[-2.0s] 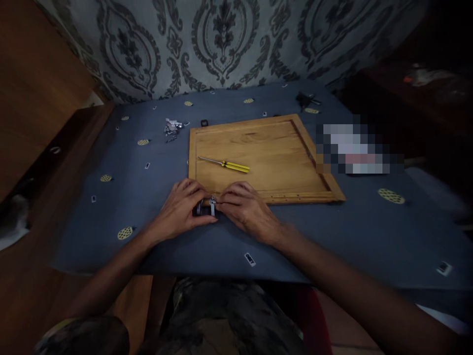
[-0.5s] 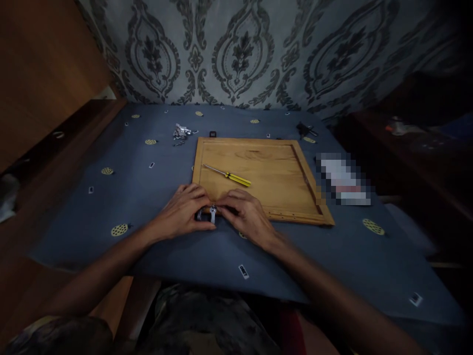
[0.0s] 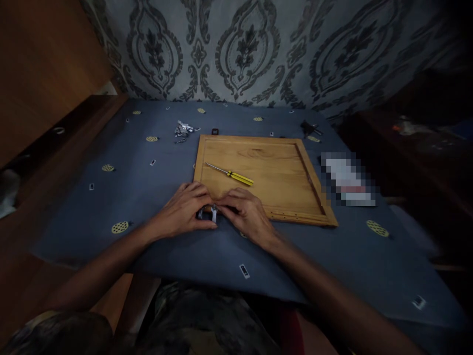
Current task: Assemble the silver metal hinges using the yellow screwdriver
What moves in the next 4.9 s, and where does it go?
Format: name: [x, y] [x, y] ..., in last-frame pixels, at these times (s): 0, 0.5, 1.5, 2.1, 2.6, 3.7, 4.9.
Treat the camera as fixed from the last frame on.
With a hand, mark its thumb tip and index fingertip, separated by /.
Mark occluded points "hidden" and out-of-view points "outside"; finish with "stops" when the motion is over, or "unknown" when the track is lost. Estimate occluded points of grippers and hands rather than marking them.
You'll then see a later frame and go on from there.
yellow and black screwdriver: [232, 175] [232, 175] [263, 192] [246, 193] [243, 195] [233, 182] [226, 180]
right hand: [216, 204]/[211, 207] [226, 198]/[221, 202] [288, 171]/[282, 177] [261, 181]/[258, 183] [250, 188]/[252, 186] [216, 189]/[231, 184] [212, 190]/[220, 183]

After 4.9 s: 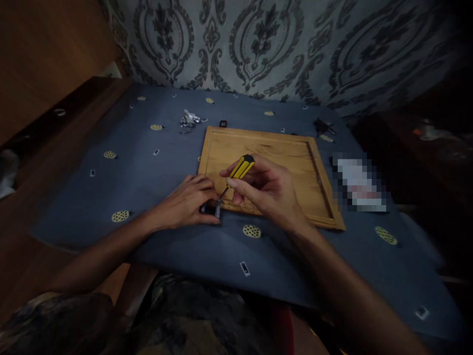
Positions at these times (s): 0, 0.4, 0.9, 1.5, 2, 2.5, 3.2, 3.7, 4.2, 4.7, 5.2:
right hand: [222, 184]/[228, 177] [219, 178]/[221, 175] [232, 172]/[234, 169] [226, 178]/[229, 175] [213, 183]/[220, 175] [213, 187]/[226, 178] [218, 181]/[226, 175] [223, 176]/[222, 169] [223, 177]/[225, 169] [222, 180]/[231, 171] [222, 180]/[231, 174]

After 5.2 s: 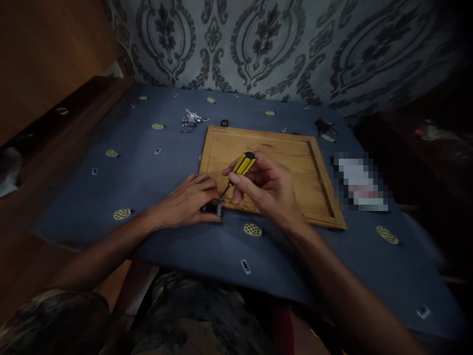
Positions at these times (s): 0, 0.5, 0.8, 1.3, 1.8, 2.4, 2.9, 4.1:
yellow and black screwdriver: [237, 173] [237, 172] [238, 172] [239, 172] [237, 174] [243, 170] [240, 173] [227, 171]
right hand: [224, 177]/[233, 172] [225, 176]/[233, 169] [226, 177]/[238, 170] [226, 177]/[240, 167] [224, 179]/[232, 173] [235, 171]/[234, 166] [233, 172]/[231, 167] [214, 182]/[223, 167]

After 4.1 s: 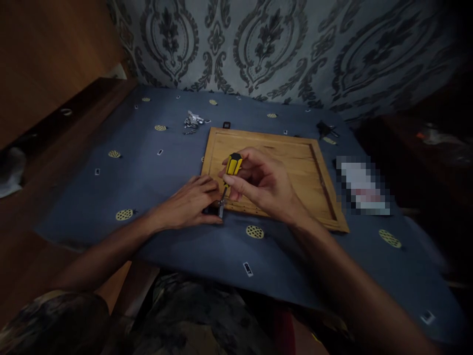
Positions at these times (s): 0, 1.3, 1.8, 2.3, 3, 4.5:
yellow and black screwdriver: [231, 174] [240, 172] [244, 171] [240, 174] stops
right hand: [218, 184]/[227, 170] [229, 179]/[230, 168] [237, 171]/[232, 162] [230, 178]/[235, 173] [233, 181]/[236, 173] [228, 184]/[243, 173]

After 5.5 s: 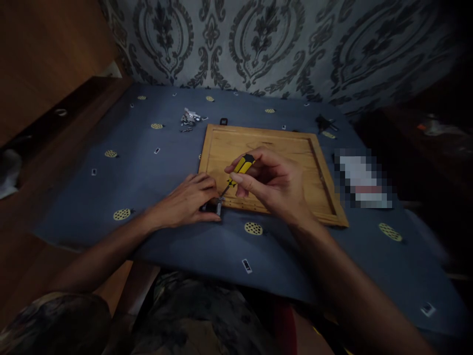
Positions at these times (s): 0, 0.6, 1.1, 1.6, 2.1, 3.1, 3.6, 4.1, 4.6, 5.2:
yellow and black screwdriver: [237, 174] [240, 171] [236, 173] [237, 172] [253, 165] [237, 174] [234, 176] [241, 174] [238, 174] [236, 180]
right hand: [228, 177]/[237, 172] [227, 172]/[242, 169] [229, 175]/[230, 164] [231, 174]/[229, 162] [244, 157]/[263, 158] [231, 172]/[233, 165] [228, 176]/[231, 166] [232, 168]/[252, 163] [224, 175]/[243, 167] [224, 188]/[233, 176]

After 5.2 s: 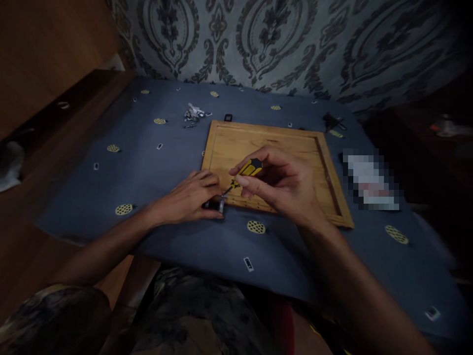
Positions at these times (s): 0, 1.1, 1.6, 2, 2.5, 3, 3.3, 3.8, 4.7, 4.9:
yellow and black screwdriver: [242, 177] [246, 170] [240, 170] [241, 166] [256, 165] [245, 170] [243, 172] [241, 169] [258, 165] [249, 167]
right hand: [230, 184]/[239, 173] [232, 165]/[255, 163] [231, 176]/[240, 169] [233, 169]/[235, 162] [241, 163]/[262, 164] [231, 168]/[251, 166] [226, 177]/[247, 173] [224, 175]/[236, 174] [239, 162]/[256, 170] [232, 168]/[249, 175]

